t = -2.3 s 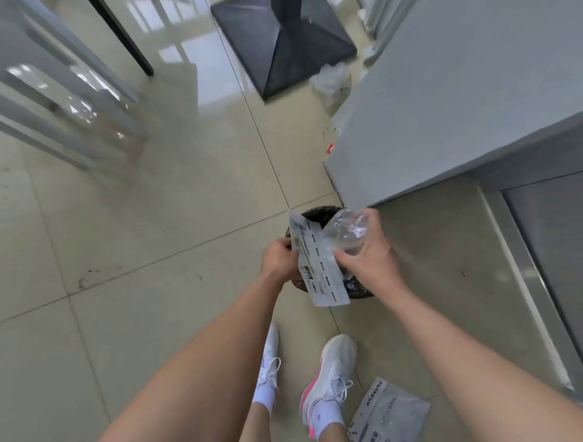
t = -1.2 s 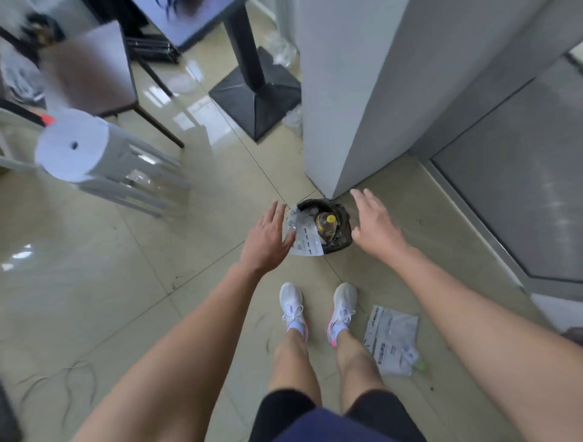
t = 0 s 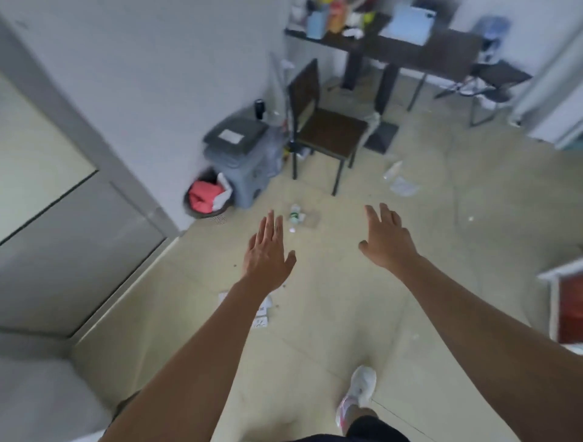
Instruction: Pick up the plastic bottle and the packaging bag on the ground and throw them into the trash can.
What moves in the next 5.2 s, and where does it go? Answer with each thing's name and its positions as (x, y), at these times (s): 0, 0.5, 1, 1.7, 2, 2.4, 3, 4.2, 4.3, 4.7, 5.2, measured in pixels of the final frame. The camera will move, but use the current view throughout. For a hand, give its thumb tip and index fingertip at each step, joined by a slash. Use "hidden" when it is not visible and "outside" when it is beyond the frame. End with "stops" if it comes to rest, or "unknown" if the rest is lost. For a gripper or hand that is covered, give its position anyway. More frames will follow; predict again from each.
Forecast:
bottle with cream and orange label: (393, 170) (393, 170) (393, 170) (393, 170) (393, 170) (397, 166) (391, 142) (426, 157) (434, 176) (450, 238) (374, 325)
folded white packaging bag: (404, 187) (404, 187) (404, 187) (404, 187) (404, 187) (404, 186) (418, 145) (425, 125) (435, 139) (435, 199) (353, 260)
left hand: (292, 250)/(275, 215) (431, 180)/(422, 154) (437, 130)/(431, 114) (425, 135)/(420, 127) (403, 162)/(398, 155) (396, 169)/(392, 163) (397, 141)/(387, 141) (447, 148)/(439, 159) (455, 165)/(448, 178) (476, 226)/(469, 243) (396, 308)/(391, 328)
right hand: (364, 242)/(371, 204) (499, 181)/(511, 154) (487, 129)/(492, 115) (447, 140)/(451, 134) (418, 170)/(426, 170) (409, 184)/(417, 189) (421, 143)/(421, 143) (435, 126)/(433, 128) (435, 140)/(447, 133) (443, 197)/(425, 195) (346, 261)/(339, 263)

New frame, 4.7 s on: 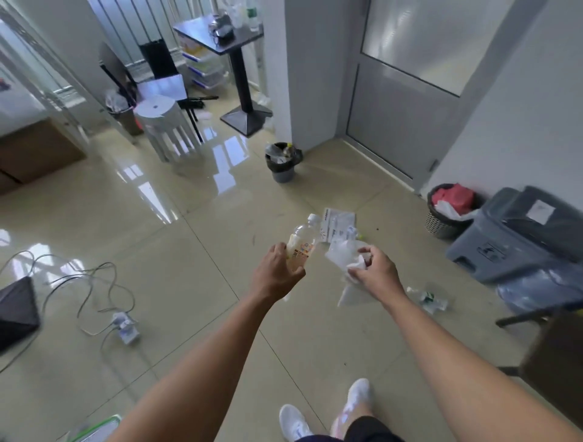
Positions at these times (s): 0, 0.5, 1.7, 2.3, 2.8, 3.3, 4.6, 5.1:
bottle with cream and orange label: (301, 246) (265, 182) (261, 121) (276, 152) stops
folded white packaging bag: (348, 262) (314, 188) (281, 110) (279, 145) (279, 143) (276, 128) hidden hidden
left hand: (301, 267)/(288, 253) (268, 190)/(259, 186) (262, 113)/(256, 116) (275, 147)/(274, 148) (277, 148)/(276, 152) (274, 130)/(272, 127) (373, 197)/(393, 182) (425, 235)/(434, 222)
right hand: (349, 271)/(355, 255) (314, 181)/(316, 182) (289, 115)/(283, 115) (279, 149)/(280, 151) (282, 153)/(280, 153) (293, 128)/(298, 128) (421, 227)/(457, 222) (485, 262)/(505, 251)

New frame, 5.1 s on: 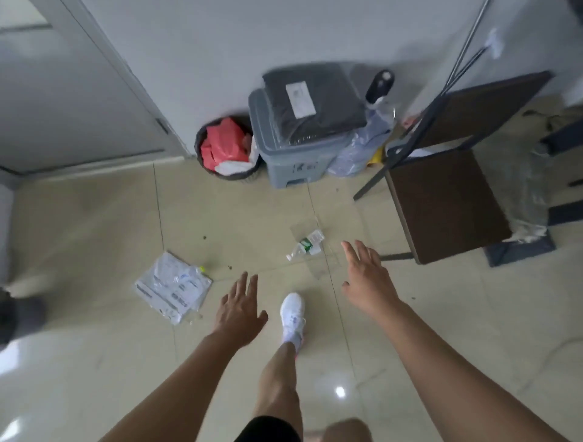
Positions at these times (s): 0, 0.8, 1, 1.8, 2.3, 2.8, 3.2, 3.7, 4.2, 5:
water bottle with green label: (305, 245) (305, 245) (307, 245) (306, 252) (262, 248) (83, 331) outside outside outside outside
transparent packaging bag: (315, 258) (315, 258) (315, 258) (322, 254) (270, 274) (126, 432) outside outside outside outside
left hand: (266, 309)/(252, 273) (317, 263)/(309, 262) (315, 263)/(305, 272) (299, 256)/(304, 256) (263, 273)/(263, 269) outside outside outside outside outside
right hand: (347, 281)/(346, 240) (314, 234)/(308, 219) (312, 245)/(300, 222) (310, 253)/(312, 251) (272, 262)/(262, 251) (111, 375)/(101, 337) outside outside outside outside

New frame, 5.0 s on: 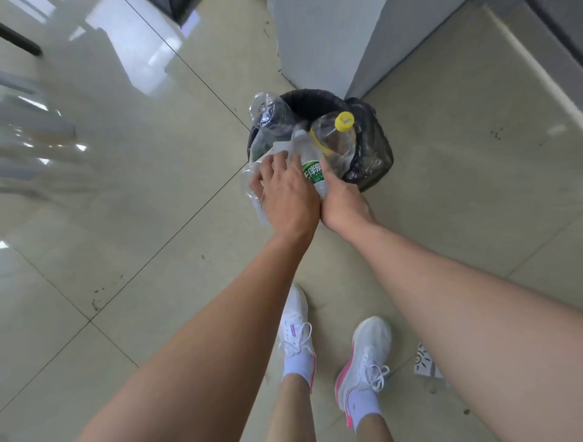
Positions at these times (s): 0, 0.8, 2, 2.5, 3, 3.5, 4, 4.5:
water bottle with green label: (311, 169) (320, 197) stops
transparent packaging bag: (266, 173) (285, 158) stops
clear bottle with lime cap: (487, 357) (487, 357) (487, 357) (488, 339) (507, 363) outside hidden hidden
large white printed packaging bag: (426, 363) (426, 363) (426, 363) (455, 329) (467, 342) outside outside outside
left hand: (290, 180)/(295, 157) (327, 259)/(334, 189) (468, 403)/(456, 374) (444, 349)/(438, 342) (458, 358)/(442, 346) outside outside unknown
right hand: (318, 192)/(322, 154) (539, 245)/outside (545, 409)/(555, 372) (479, 350)/(495, 336) (499, 367)/(497, 351) outside unknown

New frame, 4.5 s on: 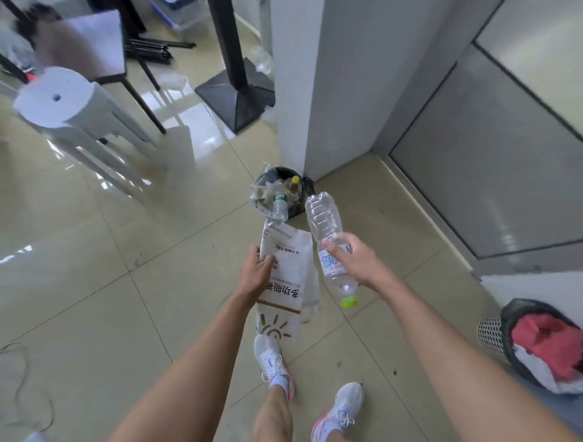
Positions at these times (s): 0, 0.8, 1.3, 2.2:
clear bottle with lime cap: (332, 249) (293, 188) (278, 182) (277, 193)
large white printed packaging bag: (286, 276) (274, 195) (273, 180) (272, 186)
left hand: (272, 255)/(270, 257) (265, 182)/(265, 183) (267, 184)/(269, 183) (265, 184)/(251, 183)
right hand: (323, 238)/(330, 237) (286, 186)/(299, 176) (274, 184)/(288, 175) (272, 195)/(289, 186)

